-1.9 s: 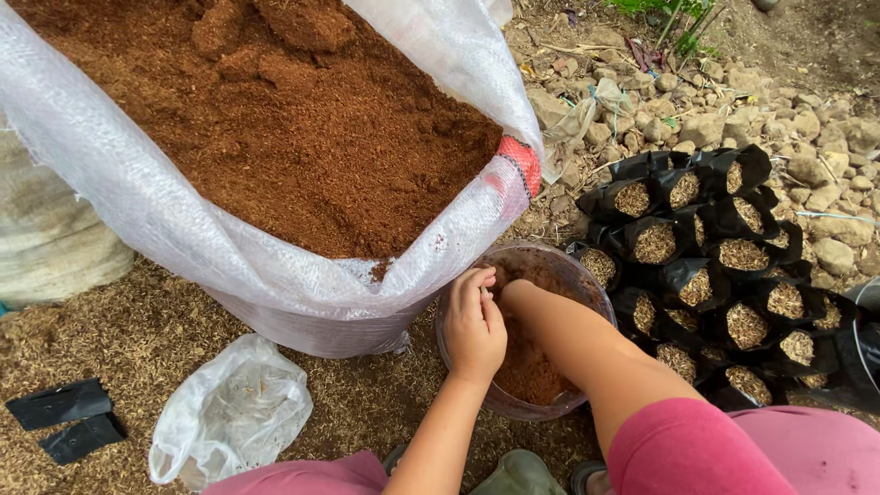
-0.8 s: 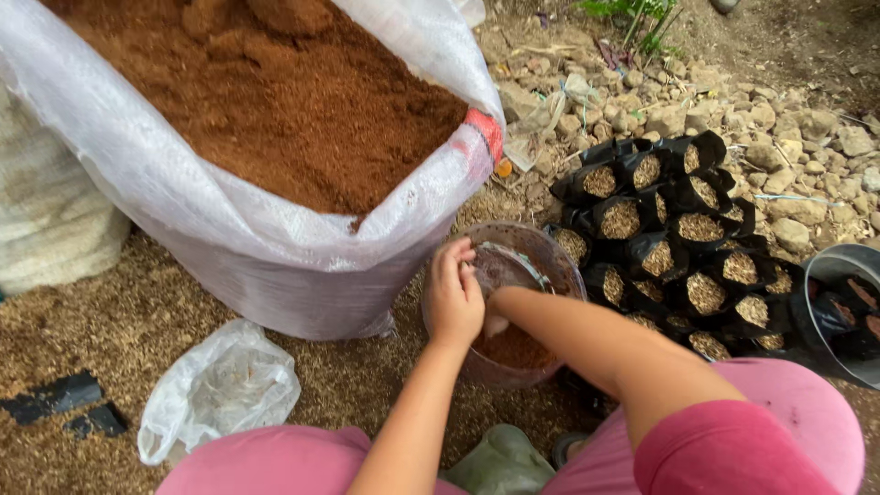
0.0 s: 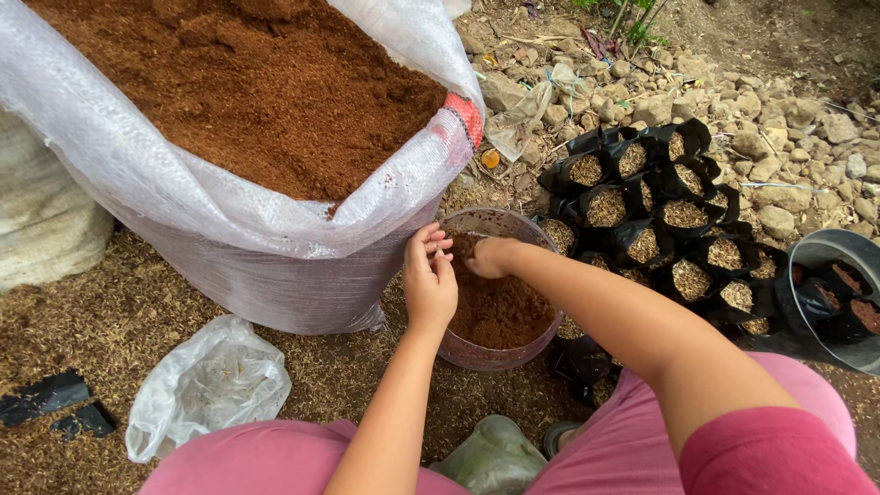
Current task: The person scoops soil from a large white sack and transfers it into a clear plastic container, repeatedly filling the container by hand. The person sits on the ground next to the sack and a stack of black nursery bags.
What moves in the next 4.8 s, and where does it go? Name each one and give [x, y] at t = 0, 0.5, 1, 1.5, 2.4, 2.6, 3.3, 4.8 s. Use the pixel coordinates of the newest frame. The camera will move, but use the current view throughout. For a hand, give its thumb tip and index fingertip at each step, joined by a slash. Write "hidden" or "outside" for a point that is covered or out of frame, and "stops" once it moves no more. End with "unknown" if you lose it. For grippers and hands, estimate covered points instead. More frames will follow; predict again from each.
left hand: [440, 254]/[437, 225] [440, 254]/[438, 224] [444, 253]/[439, 226] [444, 257]/[442, 226] [441, 255]/[437, 228] [448, 253]/[440, 228] [464, 249]/[456, 227] [522, 286]/[540, 274]
right hand: [467, 262]/[484, 261] [463, 336]/[459, 322] [458, 336]/[459, 311] [462, 334]/[478, 315] [494, 296]/[494, 286] [487, 270]/[496, 269] [521, 303]/[486, 293] [545, 289]/[521, 211]

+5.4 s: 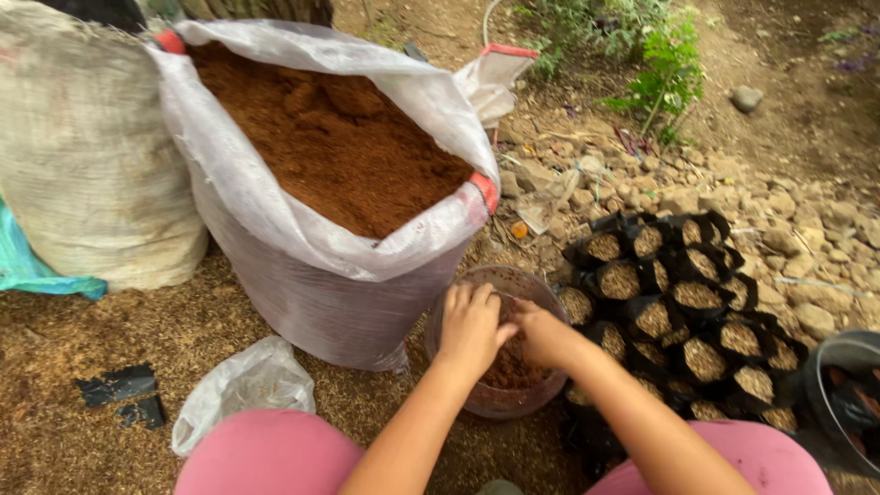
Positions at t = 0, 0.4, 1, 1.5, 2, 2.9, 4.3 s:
handful of reddish-brown soil: hidden hidden hidden hidden [361, 194] [368, 189] [510, 315]
left hand: [525, 316]/[498, 281] [394, 107]/[341, 93] [352, 133]/[314, 137] [332, 147]/[304, 149] [322, 150]/[303, 151] [330, 157]/[346, 159] [517, 342]/[494, 306]
right hand: [529, 338]/[505, 318] [424, 143]/[414, 135] [372, 137]/[391, 137] [378, 150]/[408, 149] [365, 173]/[385, 165] [388, 165]/[362, 166] [506, 315]/[500, 306]

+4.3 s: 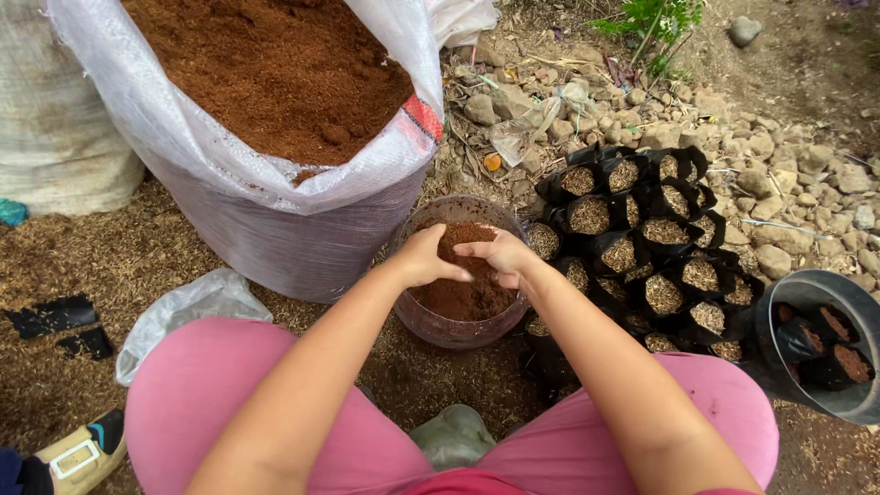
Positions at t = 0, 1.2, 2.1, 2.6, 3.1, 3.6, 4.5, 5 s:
handful of reddish-brown soil: [466, 247] [467, 265] hidden hidden hidden hidden hidden hidden
left hand: [471, 275]/[451, 238] [446, 261]/[452, 248] [418, 238]/[432, 210] [418, 237]/[427, 207] stops
right hand: [462, 247]/[457, 238] [473, 246]/[470, 239] [423, 300]/[421, 272] [426, 257]/[426, 231] [467, 313]/[464, 299] [412, 296]/[413, 277] [448, 281]/[449, 273] [440, 324]/[440, 320]

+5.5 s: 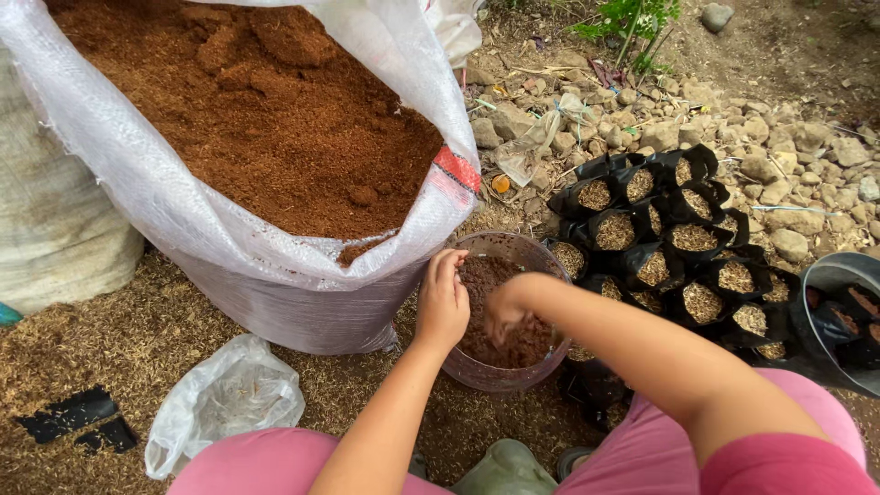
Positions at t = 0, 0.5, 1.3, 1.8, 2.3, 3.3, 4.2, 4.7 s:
handful of reddish-brown soil: hidden hidden hidden hidden hidden [302, 144] [528, 261] [481, 312]
left hand: [456, 277]/[461, 251] [521, 283]/[526, 257] [253, 93]/[241, 87] [237, 94]/[229, 80] [191, 82]/[165, 75] [267, 126]/[273, 126] [494, 239]/[483, 228] [354, 67]/[357, 68]
right hand: [496, 339]/[487, 334] [515, 298]/[516, 300] [326, 76]/[354, 83] [280, 146]/[275, 131] [218, 180]/[202, 151] [311, 112]/[278, 118] [536, 230]/[508, 224] [486, 143]/[468, 123]

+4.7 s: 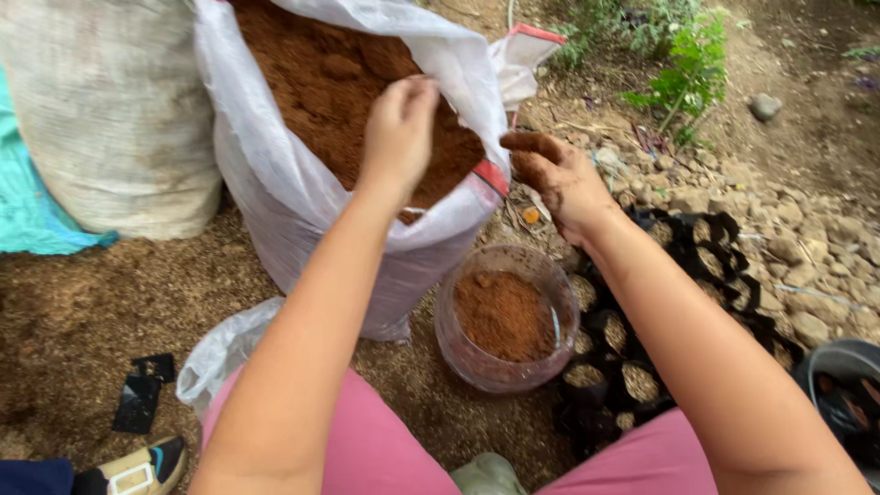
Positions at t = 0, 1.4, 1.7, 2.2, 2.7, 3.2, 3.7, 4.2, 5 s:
handful of reddish-brown soil: hidden [403, 170] [384, 154] [443, 109] [527, 308] [520, 301] hidden hidden hidden
left hand: [428, 88]/[429, 91] [377, 123]/[350, 132] [362, 137]/[356, 136] [400, 94]/[409, 87] [521, 273]/[508, 261] [487, 286]/[497, 275] [481, 284]/[494, 271] [475, 286]/[489, 265] [468, 287]/[482, 264]
right hand: [517, 164]/[506, 148] [411, 141]/[413, 133] [400, 130]/[371, 139] [468, 89]/[441, 71] [531, 273]/[514, 277] [484, 352]/[485, 323] [468, 325]/[459, 313] [497, 332]/[492, 328] [510, 390]/[517, 389]

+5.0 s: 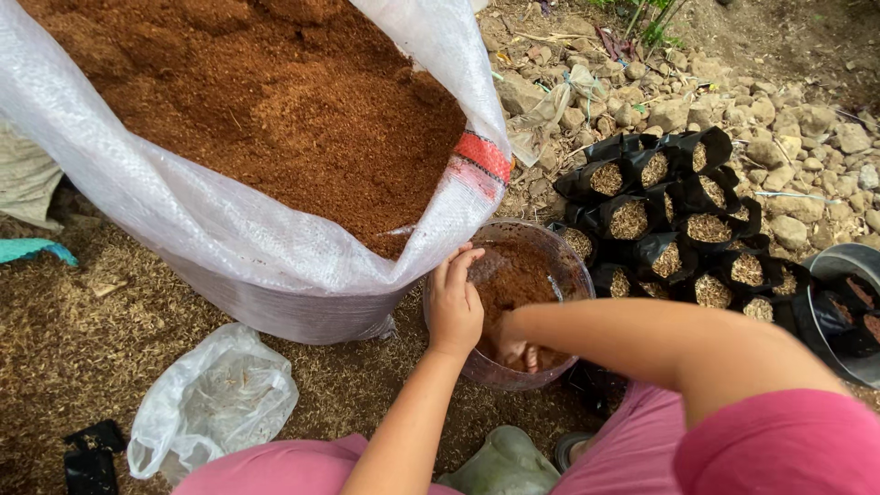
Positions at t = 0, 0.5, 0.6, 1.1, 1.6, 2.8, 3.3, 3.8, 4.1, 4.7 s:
right hand: [514, 358]/[520, 355] [460, 283]/[465, 281] [476, 286]/[481, 283] [488, 314]/[490, 317] [494, 350]/[495, 350] [461, 346]/[449, 339] [482, 260]/[477, 246] [494, 329]/[493, 321] [482, 282]/[480, 274] [491, 343]/[484, 336]

